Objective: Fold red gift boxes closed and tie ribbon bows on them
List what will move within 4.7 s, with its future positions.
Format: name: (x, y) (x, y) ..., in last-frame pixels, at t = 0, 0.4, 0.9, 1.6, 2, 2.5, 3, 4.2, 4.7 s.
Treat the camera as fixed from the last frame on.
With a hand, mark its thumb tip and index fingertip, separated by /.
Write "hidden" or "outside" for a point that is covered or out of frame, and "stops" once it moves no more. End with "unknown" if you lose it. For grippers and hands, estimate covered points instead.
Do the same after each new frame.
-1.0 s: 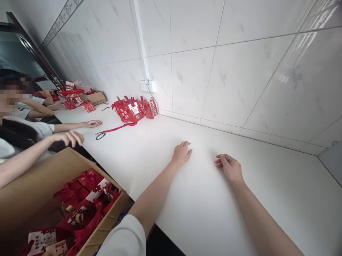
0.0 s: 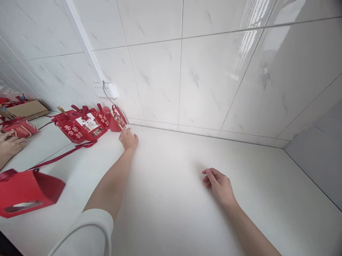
red gable gift box with clear window: (29, 192) (29, 192) (80, 186) (215, 219) outside (221, 251) (208, 243) (189, 209) (188, 205)
left hand: (140, 135)/(136, 128) (140, 139)/(132, 127) (75, 154)/(52, 159) (193, 205)/(194, 185) (220, 250)/(215, 232) (217, 246)/(212, 229) (208, 224)/(204, 215) (187, 196)/(185, 194) (190, 199)/(189, 192)
right hand: (207, 170)/(203, 176) (208, 172)/(205, 177) (208, 174)/(203, 177) (228, 204)/(212, 178) (236, 240)/(230, 231) (225, 235)/(209, 217) (211, 229)/(207, 213) (201, 198)/(196, 204) (199, 201)/(191, 197)

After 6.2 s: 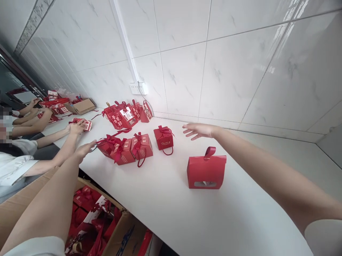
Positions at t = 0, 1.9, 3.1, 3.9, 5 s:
red gable gift box with clear window: (206, 172) (206, 172) hidden (227, 149) (221, 141)
dark red cube gift box with bow: (164, 138) (270, 143) (257, 127) stops
light red hexagonal gift box with bow: (142, 146) (238, 132) (238, 121) stops
light red hexagonal gift box with bow: (124, 151) (219, 124) (217, 119) stops
small red gift box with gold lettering and bow: (107, 146) (211, 117) (199, 118) stops
left hand: (102, 138)/(100, 145) (215, 134)/(202, 118) unknown
right hand: (184, 126)/(182, 129) (283, 143)/(298, 135) (251, 147)/(249, 143) (235, 137)/(231, 136) (238, 136)/(248, 122)

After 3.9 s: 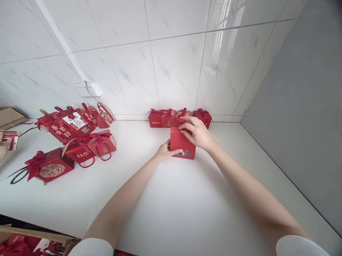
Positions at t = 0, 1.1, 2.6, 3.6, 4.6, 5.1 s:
red gable gift box with clear window: (183, 143) (177, 136) (176, 136) (183, 134) (178, 133) (190, 139)
left hand: (181, 151)/(178, 141) (172, 140)/(168, 134) (168, 143)/(171, 137) unknown
right hand: (184, 131)/(180, 130) (186, 130)/(193, 117) (187, 147)/(182, 133) (194, 145)/(187, 134) (189, 133)/(183, 135) unknown

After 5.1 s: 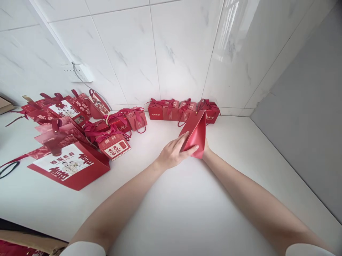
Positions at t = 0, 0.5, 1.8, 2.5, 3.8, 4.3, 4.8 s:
red gable gift box with clear window: (194, 134) (183, 134) (176, 121) (181, 131) (180, 134) (178, 130) (176, 130)
left hand: (189, 153)/(195, 146) (181, 143)/(175, 127) (160, 128)/(166, 127) (173, 141)/(169, 139) (177, 147)/(170, 153) (178, 145)/(171, 151) (176, 144)/(172, 149)

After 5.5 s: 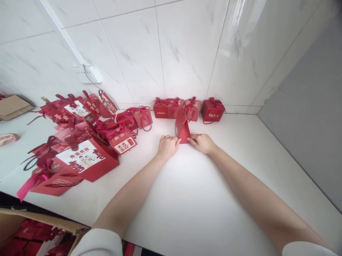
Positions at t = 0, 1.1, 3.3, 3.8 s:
red gable gift box with clear window: (182, 127) (182, 128) (195, 141) (205, 148)
left hand: (180, 139)/(176, 143) (179, 135)/(172, 127) (183, 145)/(180, 145) (193, 157)/(185, 159)
right hand: (188, 138)/(191, 142) (191, 134)/(194, 135) unknown

